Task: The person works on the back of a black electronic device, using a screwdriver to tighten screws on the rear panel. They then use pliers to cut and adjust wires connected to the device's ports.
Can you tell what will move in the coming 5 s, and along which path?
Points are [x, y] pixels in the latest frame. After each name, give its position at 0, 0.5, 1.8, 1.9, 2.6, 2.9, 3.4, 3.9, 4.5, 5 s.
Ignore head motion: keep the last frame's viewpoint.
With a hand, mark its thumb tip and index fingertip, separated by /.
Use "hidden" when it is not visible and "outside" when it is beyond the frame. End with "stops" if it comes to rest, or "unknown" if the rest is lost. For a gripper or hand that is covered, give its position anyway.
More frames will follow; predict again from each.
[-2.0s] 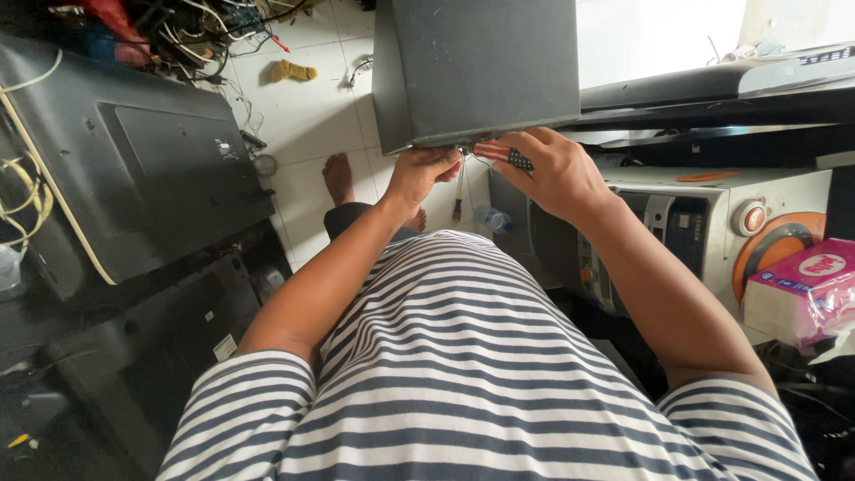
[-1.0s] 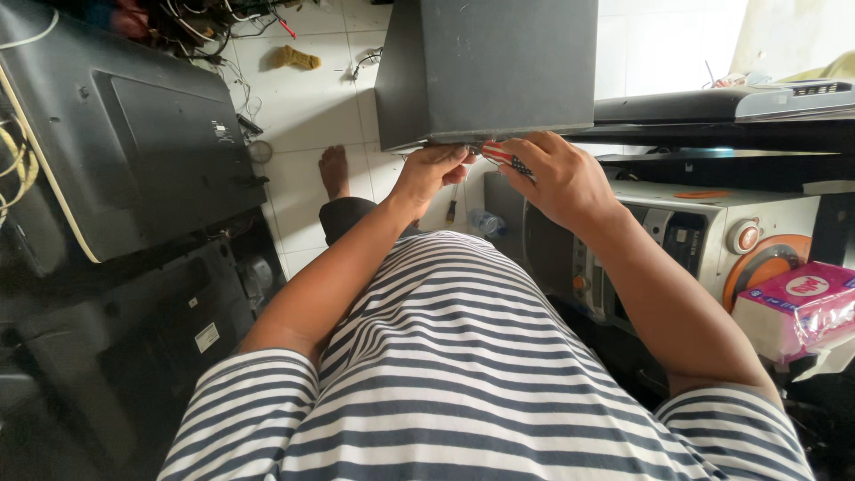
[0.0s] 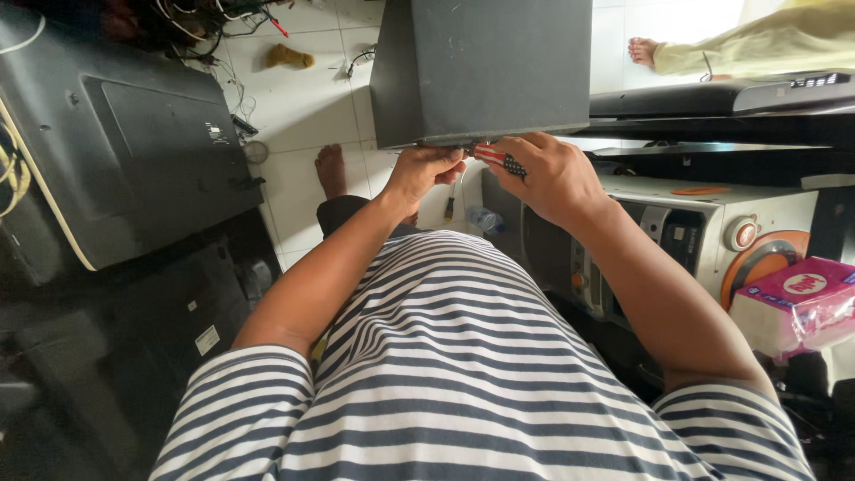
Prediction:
screwdriver with American flag handle: [497, 158] [501, 156] [500, 156] [501, 154] [507, 157] [506, 156] [541, 165] [552, 170] [510, 151] [513, 154]
left hand: [464, 160]/[465, 162] [464, 160]/[466, 164] [464, 160]/[461, 163] [464, 159]/[463, 163] [463, 158]/[465, 164] [466, 158]/[465, 167] [450, 182]/[459, 189] [472, 156]/[473, 163] [479, 153]/[474, 168] [480, 153]/[472, 170]
right hand: [491, 172]/[496, 152] [497, 172]/[503, 149] [496, 175]/[501, 154] [498, 170]/[503, 149] [507, 173]/[508, 155] [504, 171]/[505, 152] [542, 177]/[548, 156] [548, 184]/[558, 166] [515, 169]/[519, 151] [512, 171]/[518, 151]

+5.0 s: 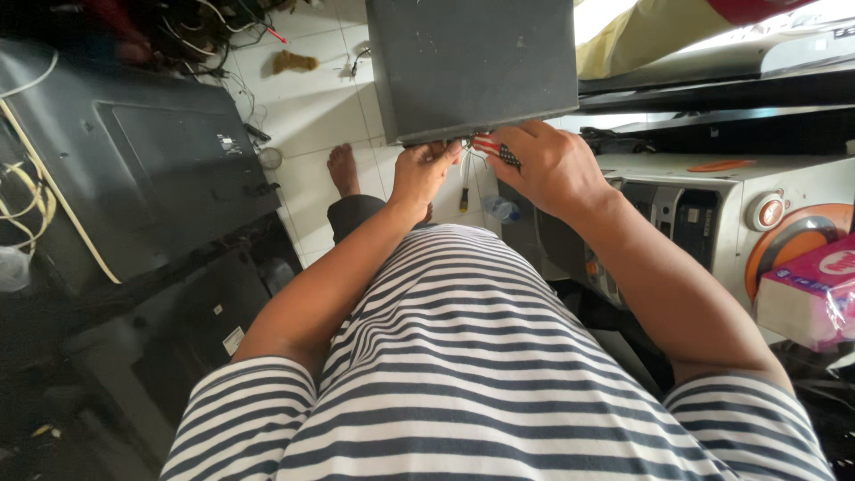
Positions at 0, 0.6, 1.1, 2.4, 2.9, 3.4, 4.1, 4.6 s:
left hand: [462, 149]/[458, 166] [462, 149]/[460, 164] [459, 152]/[459, 162] [465, 148]/[461, 157] [461, 146]/[459, 163] [459, 152]/[455, 173] [459, 152]/[460, 169] [485, 161]/[484, 179]

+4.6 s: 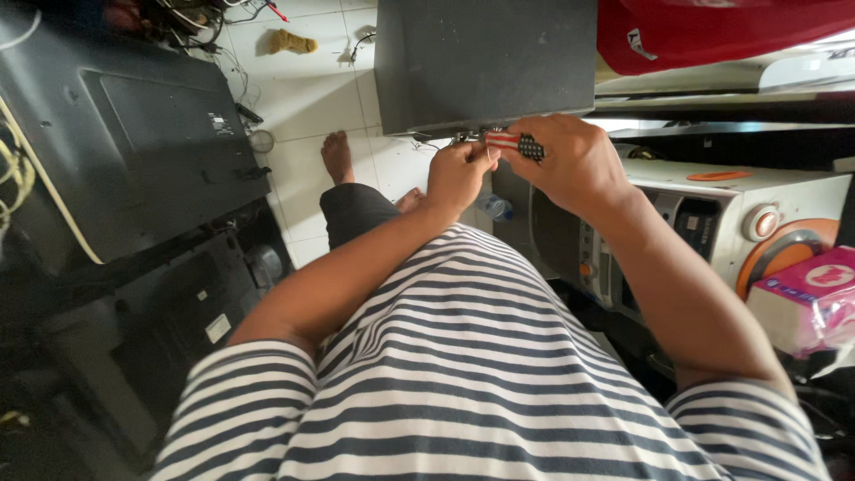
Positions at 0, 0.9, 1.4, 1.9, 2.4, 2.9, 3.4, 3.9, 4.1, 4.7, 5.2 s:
screwdriver with American flag handle: [509, 140] [581, 189] [572, 193] [598, 156] [598, 136] [587, 135] [586, 136] [588, 136] [587, 137] [592, 135] [586, 140]
thin cable with loose wire ends: [470, 140] [469, 141] [461, 148] [492, 143] [501, 139] [491, 138] stops
left hand: [500, 158]/[497, 176] [448, 170]/[460, 163] [479, 179]/[492, 176] [533, 144]/[533, 143] [546, 133]/[536, 146] [530, 138]/[516, 154] [534, 140]/[528, 141] [535, 138]/[529, 150] [532, 139]/[527, 149] [528, 141]/[522, 143] [532, 143]/[520, 159]
right hand: [507, 155]/[511, 133] [572, 204]/[591, 189] [563, 206]/[584, 194] [593, 175]/[610, 155] [596, 150]/[602, 130] [582, 152]/[589, 131] [581, 152]/[586, 133] [583, 155]/[588, 133] [586, 154]/[590, 136] [592, 151]/[594, 131] [583, 157]/[588, 137]

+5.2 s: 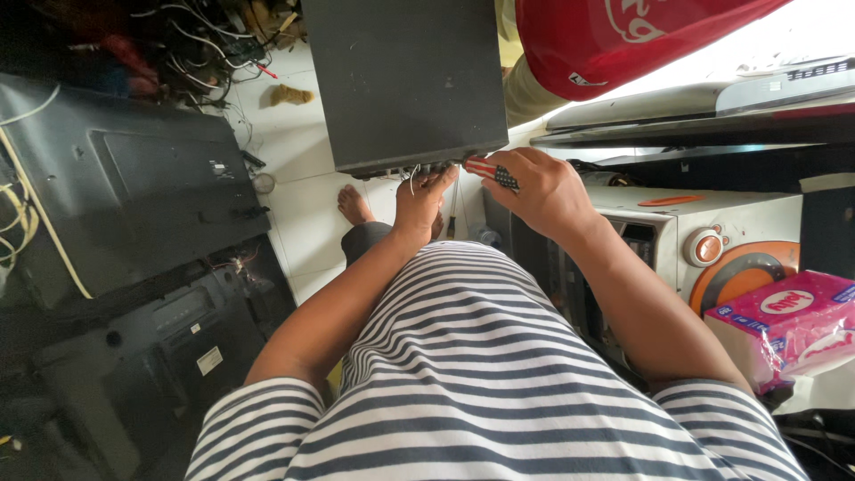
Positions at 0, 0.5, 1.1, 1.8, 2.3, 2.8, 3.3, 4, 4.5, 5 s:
screwdriver with American flag handle: [488, 170] [484, 171] [484, 169] [489, 168] [490, 166] [494, 163] [498, 161] [474, 173] stops

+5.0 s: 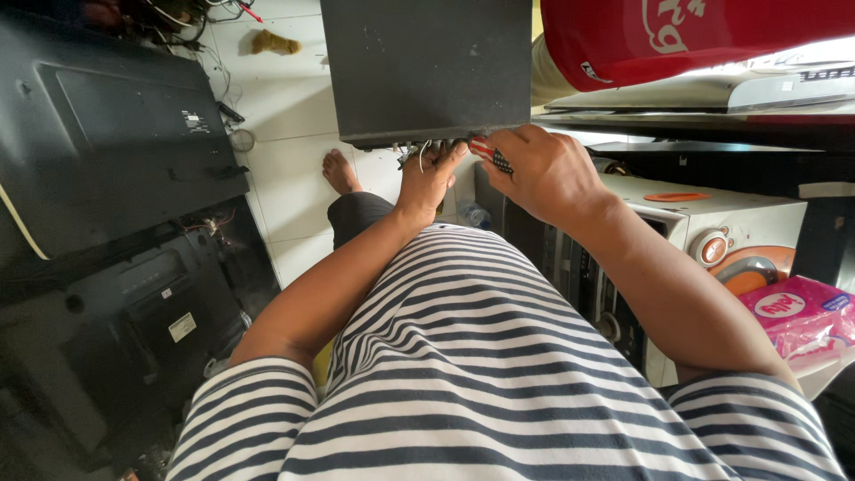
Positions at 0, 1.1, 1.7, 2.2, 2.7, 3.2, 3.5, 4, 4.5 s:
screwdriver with American flag handle: [488, 152] [522, 157] [512, 159] [495, 152] [492, 153] [497, 150] [495, 152] [473, 157] [474, 155]
left hand: [467, 153]/[457, 172] [480, 184]/[481, 197] [447, 159]/[458, 162] [452, 155]/[457, 161] [450, 153]/[456, 157] [452, 155]/[456, 157] [451, 153]/[454, 159] [454, 152]/[453, 163] [452, 152]/[450, 165]
right hand: [489, 165]/[491, 147] [522, 171]/[528, 151] [512, 175]/[520, 154] [493, 169]/[497, 147] [490, 165]/[496, 144] [494, 164]/[502, 143] [493, 167]/[500, 147] [472, 173]/[481, 154] [470, 170]/[476, 150]

